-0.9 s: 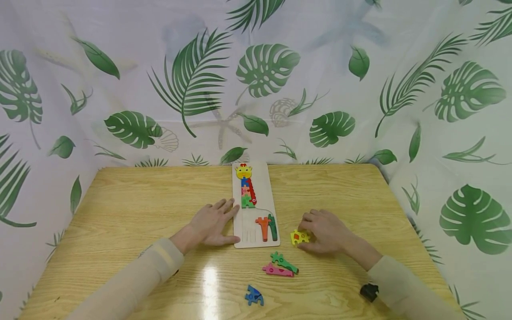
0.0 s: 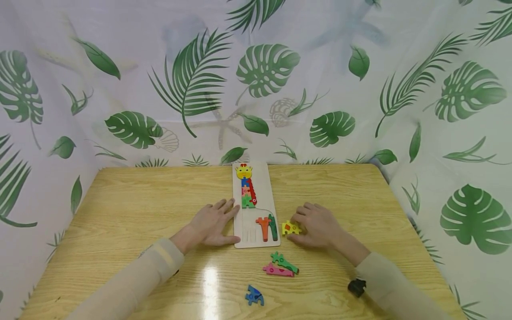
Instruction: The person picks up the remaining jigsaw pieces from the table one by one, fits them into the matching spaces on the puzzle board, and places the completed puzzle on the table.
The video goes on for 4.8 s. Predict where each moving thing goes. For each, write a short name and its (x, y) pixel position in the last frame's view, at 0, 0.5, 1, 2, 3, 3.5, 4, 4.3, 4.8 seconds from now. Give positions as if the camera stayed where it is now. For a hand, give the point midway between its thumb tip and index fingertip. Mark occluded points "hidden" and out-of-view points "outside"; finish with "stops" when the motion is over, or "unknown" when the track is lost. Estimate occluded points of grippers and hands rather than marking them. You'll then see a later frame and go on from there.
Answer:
yellow puzzle piece with red spots: (291, 228) (284, 225) (275, 222) (265, 218) (253, 211) stops
right hand: (295, 225) (289, 222) (281, 219) (271, 215) (260, 208) stops

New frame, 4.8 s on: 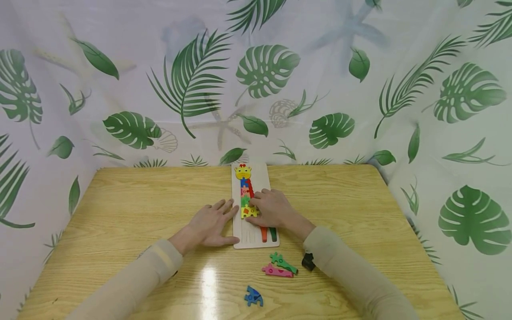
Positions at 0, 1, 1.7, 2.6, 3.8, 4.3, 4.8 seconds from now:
right hand: (257, 209) (259, 212) (262, 216) (269, 218) (274, 250) (272, 268) (268, 281)

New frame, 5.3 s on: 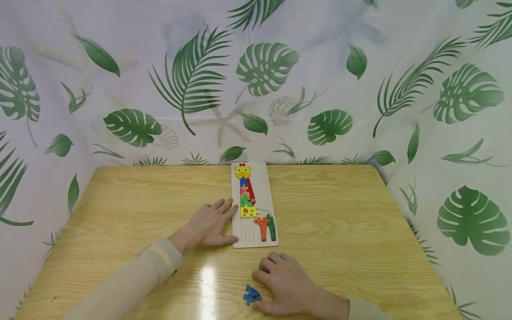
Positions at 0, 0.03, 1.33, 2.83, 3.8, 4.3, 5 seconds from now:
blue puzzle piece: (252, 294) (252, 294) (251, 295) (253, 282) (257, 262) (258, 256) (261, 243)
right hand: (261, 281) (261, 281) (256, 285) (259, 272) (262, 256) (263, 249) (266, 238)

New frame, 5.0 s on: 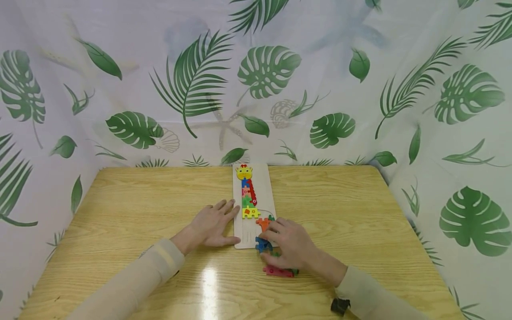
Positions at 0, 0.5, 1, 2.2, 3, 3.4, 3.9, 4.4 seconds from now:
blue puzzle piece: (263, 244) (266, 239) (266, 232) (268, 220) (268, 214) stops
right hand: (268, 240) (270, 234) (270, 227) (272, 216) (272, 211) stops

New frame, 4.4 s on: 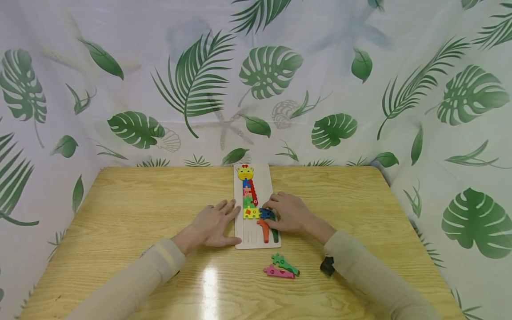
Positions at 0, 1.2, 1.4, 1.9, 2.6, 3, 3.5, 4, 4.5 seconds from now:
right hand: (271, 211) (271, 211) (270, 211) (270, 211) (270, 211) (271, 213) (273, 217) (274, 219) (272, 225)

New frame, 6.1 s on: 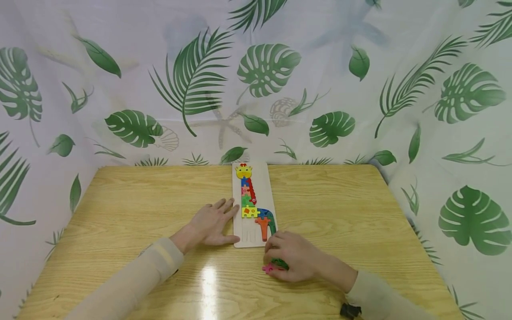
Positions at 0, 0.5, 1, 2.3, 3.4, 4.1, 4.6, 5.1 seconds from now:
long pink puzzle piece: (270, 268) (270, 269) (270, 269) (263, 274) (267, 280) stops
right hand: (275, 259) (277, 259) (276, 260) (269, 264) (267, 265) (267, 265) (266, 267) (267, 270)

